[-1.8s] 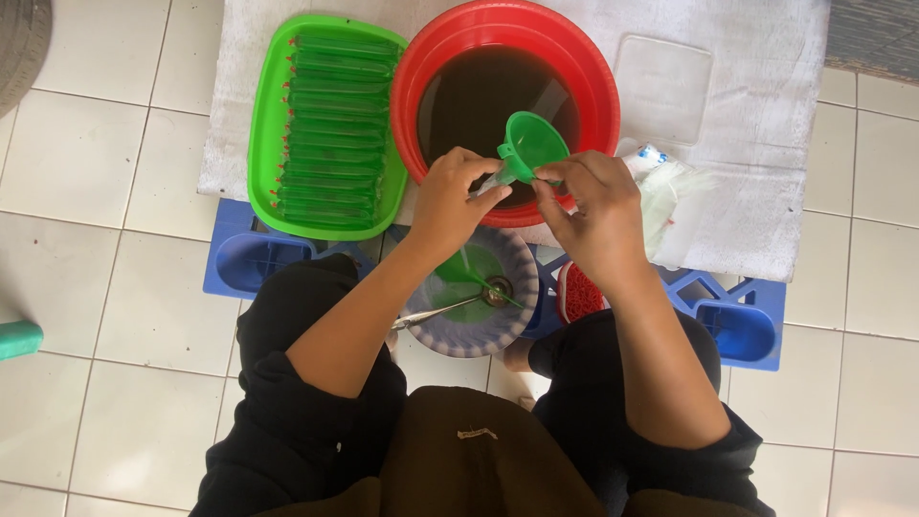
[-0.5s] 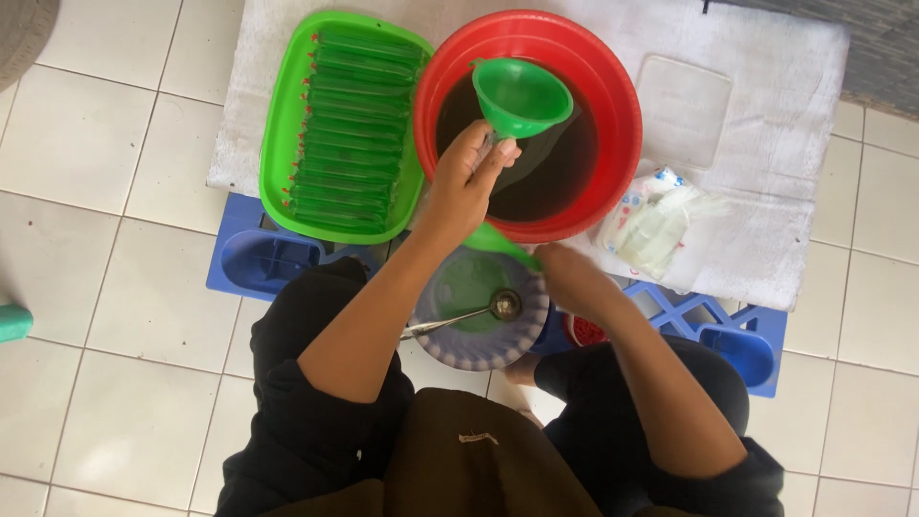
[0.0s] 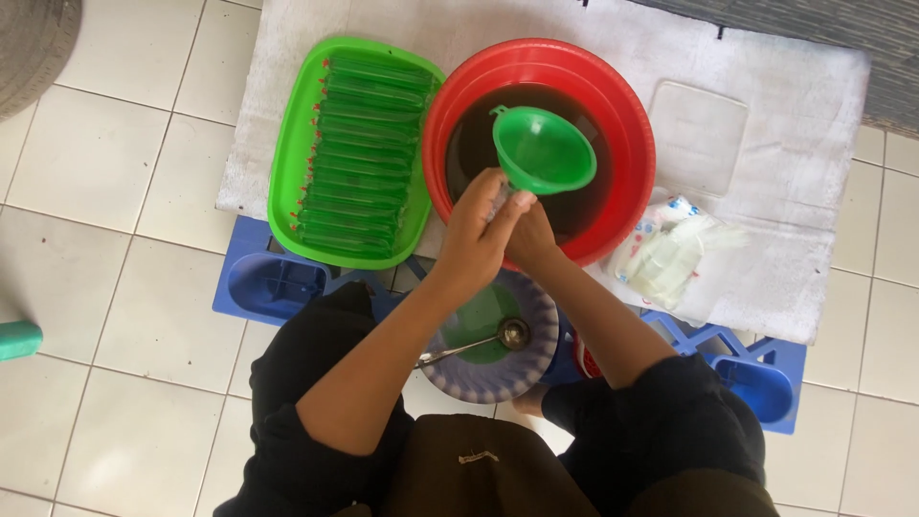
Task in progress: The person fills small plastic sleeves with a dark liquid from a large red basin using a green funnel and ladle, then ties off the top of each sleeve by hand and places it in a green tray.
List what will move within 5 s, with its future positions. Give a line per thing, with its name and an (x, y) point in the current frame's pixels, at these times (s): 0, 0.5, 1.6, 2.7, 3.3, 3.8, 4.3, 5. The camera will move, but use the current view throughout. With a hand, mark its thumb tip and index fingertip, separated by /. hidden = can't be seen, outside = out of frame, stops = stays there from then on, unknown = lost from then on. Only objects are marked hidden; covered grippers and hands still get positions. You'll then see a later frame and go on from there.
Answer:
green funnel: (543, 151) (519, 135) (497, 126) (556, 158) (546, 174) (542, 143) (532, 136) (524, 126)
green plastic ladle: hidden hidden (498, 219) (671, 128) (635, 172) (660, 137) (591, 179) (507, 222)
clear plastic sleeve: (501, 201) (485, 184) (467, 181) (512, 200) (522, 199) (506, 196) hidden hidden
left hand: (527, 189)/(536, 174) (506, 173)/(519, 170) (488, 173)/(494, 160) (542, 197)/(538, 185) (549, 199)/(553, 188) (532, 184)/(540, 170) (524, 174)/(530, 157) (514, 167)/(521, 146)
right hand: (528, 227)/(524, 221) (543, 144)/(540, 150) (526, 224)/(536, 233) (702, 161)/(703, 188) (667, 202)/(671, 212) (668, 176)/(684, 179) (601, 197)/(609, 197) (530, 228)/(536, 233)

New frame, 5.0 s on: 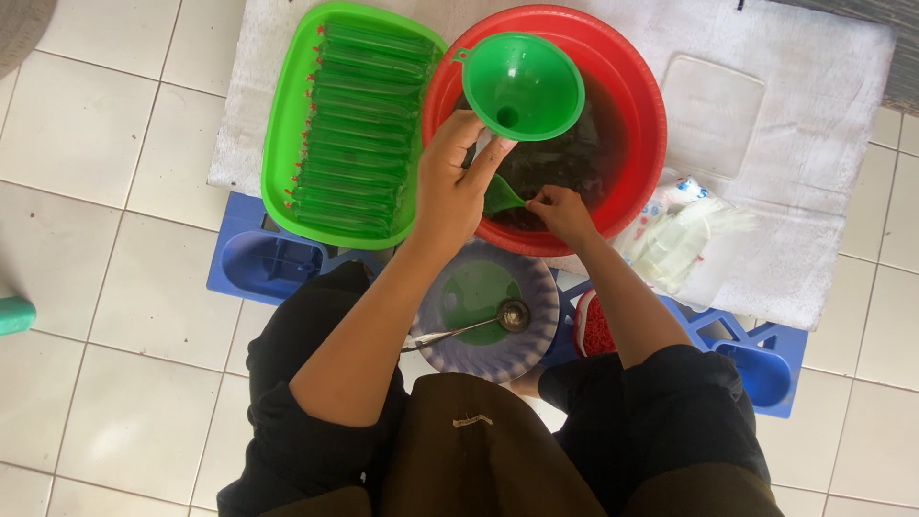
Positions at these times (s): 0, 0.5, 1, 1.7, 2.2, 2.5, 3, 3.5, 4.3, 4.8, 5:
green funnel: (521, 88) (502, 80) (552, 113) (563, 151) (564, 144) (564, 122) (551, 111) (539, 101) (522, 89) (573, 134) (579, 143)
green plastic ladle: (504, 197) (505, 164) (639, 94) (629, 120) (613, 128) (673, 72) (603, 166) (515, 195) (535, 153) (665, 94) (678, 99)
clear plastic sleeve: hidden hidden (511, 159) (536, 191) (533, 189) (526, 189) hidden hidden hidden (531, 184) (541, 208)
left hand: (510, 133)/(517, 110) (501, 132)/(505, 101) (544, 158)/(545, 140) (566, 177)/(571, 165) (562, 170)/(567, 158) (549, 165)/(557, 155) (537, 151)/(544, 137) (523, 145)/(530, 144) (513, 140)/(519, 132) (560, 173)/(567, 162) (567, 183)/(572, 176)
right hand: (529, 203)/(535, 209) (542, 183)/(546, 192) (694, 142)/(692, 159) (702, 171)/(702, 181) (679, 185)/(698, 183) (703, 151)/(716, 150) (610, 184)/(624, 182) (537, 203)/(545, 210) (576, 169)/(582, 185) (731, 148)/(721, 160) (753, 152)/(741, 172)

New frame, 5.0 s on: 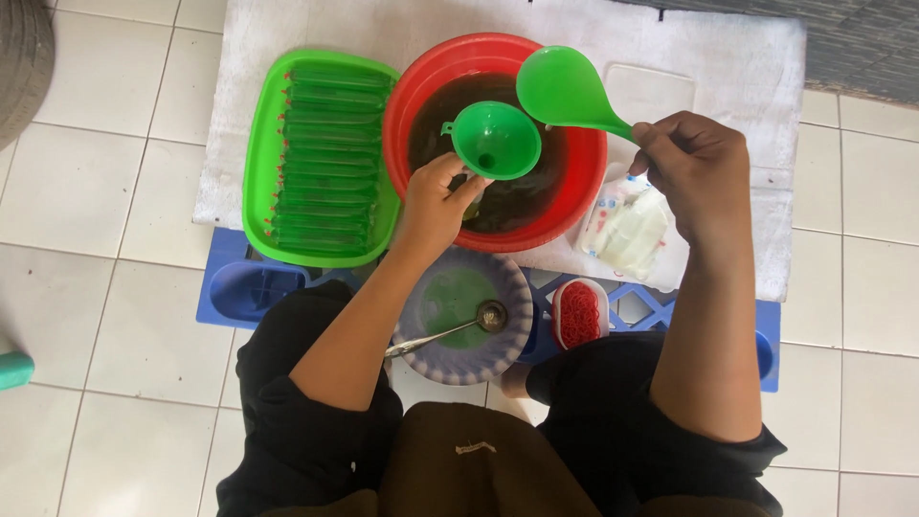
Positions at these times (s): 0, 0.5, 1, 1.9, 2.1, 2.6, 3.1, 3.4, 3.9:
green funnel: (494, 141) (487, 145) (487, 146) (452, 116) (437, 109) (430, 105) (482, 129) (492, 135) (483, 138)
green plastic ladle: (569, 93) (543, 110) (528, 112) (488, 193) (466, 210) (484, 165) (561, 85) (562, 93) (548, 100)
left hand: (490, 176)/(494, 170) (486, 171)/(494, 166) (487, 170)/(493, 164) (454, 153)/(460, 148) (443, 149)/(448, 146) (439, 144)/(442, 131) (476, 164)/(483, 156) stops
right hand: (638, 129)/(633, 147) (610, 143)/(612, 161) (596, 157)/(599, 151) (518, 204)/(525, 205) (499, 215)/(508, 220) (526, 176)/(529, 183) (628, 121)/(628, 137) (633, 130)/(632, 149) (613, 134)/(618, 152)

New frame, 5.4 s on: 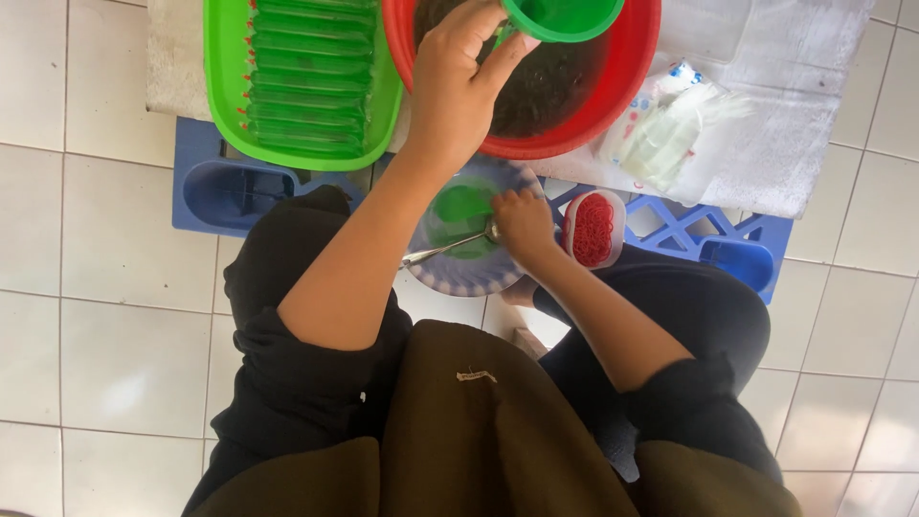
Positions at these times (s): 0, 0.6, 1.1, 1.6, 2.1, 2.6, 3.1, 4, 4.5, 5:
green funnel: (560, 14) (575, 9) (666, 10) (453, 210) (442, 214) stops
clear plastic sleeve: (501, 34) (511, 54) (550, 94) (551, 36) (552, 41) (553, 113) (570, 149) (568, 103) (551, 111) (562, 85)
left hand: (529, 33)/(537, 15) (546, 49)/(554, 37) (567, 75)/(584, 50) (538, 38)/(562, 23) (541, 39)/(567, 17) (569, 85)/(577, 51) (548, 127)/(583, 182) (548, 101)/(558, 83) (563, 70)/(571, 69) (572, 63)/(580, 73)
right hand: (513, 217)/(506, 215) (559, 122)/(563, 122) (658, 71)/(678, 65) (484, 212)/(469, 204) (488, 173)/(489, 167) (568, 97)/(577, 88) (613, 54)/(610, 59) (614, 68)/(614, 66) (572, 68)/(579, 59) (583, 81)/(588, 38)

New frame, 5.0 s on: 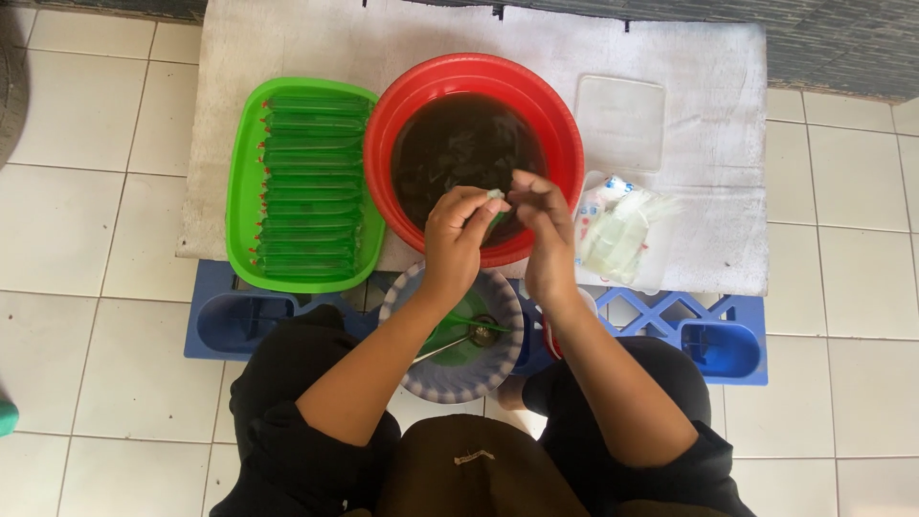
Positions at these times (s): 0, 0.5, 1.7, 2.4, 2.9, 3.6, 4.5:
clear plastic sleeve: (492, 215) (466, 271) (462, 295) (450, 243) (483, 256) (447, 256) (470, 296)
left hand: (496, 200)/(506, 205) (466, 182)/(474, 195) (475, 196)/(480, 213) (418, 176)/(434, 188) (442, 177)/(454, 188) (433, 171)/(446, 182) (504, 222)/(505, 230)
right hand: (508, 211)/(507, 182) (463, 246)/(456, 252) (486, 195)/(479, 203) (451, 280)/(474, 234) (490, 263)/(486, 270) (556, 312)/(567, 310) (532, 250)/(536, 244)

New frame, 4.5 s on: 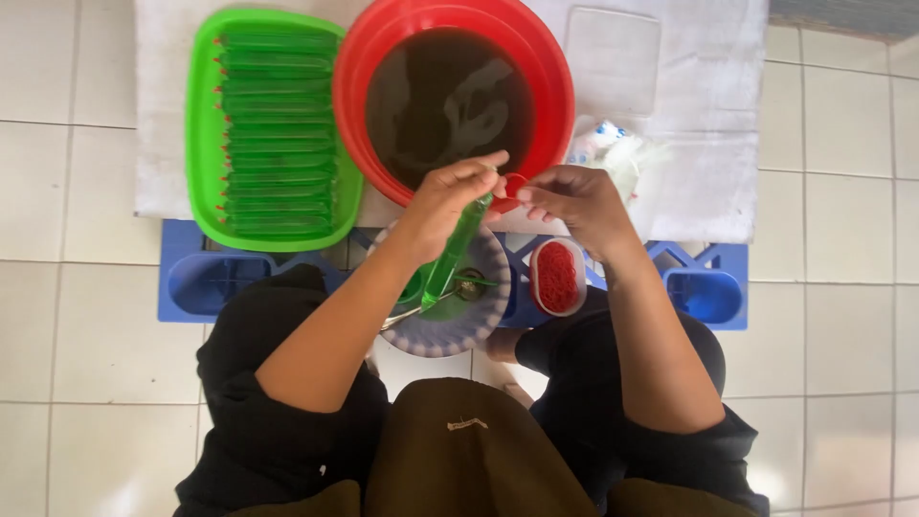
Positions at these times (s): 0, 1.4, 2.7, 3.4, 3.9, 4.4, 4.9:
clear plastic sleeve: (455, 247) (663, 50) (322, 135) (454, 210) (421, 242) (427, 212) (417, 217)
red rubber band: (513, 185) hidden hidden (520, 150) (457, 163) (438, 183) (439, 190)
left hand: (491, 166)/(492, 175) (543, 146)/(551, 151) (483, 134)/(481, 156) (508, 151)/(506, 177) (445, 134)/(454, 149) (429, 167)/(434, 171) (416, 178)/(418, 183)
right hand: (521, 197)/(525, 190) (536, 154)/(527, 183) (512, 156)/(512, 170) (540, 141)/(531, 154) (469, 182)/(466, 173) (465, 156)/(456, 178) (423, 202)/(414, 203)

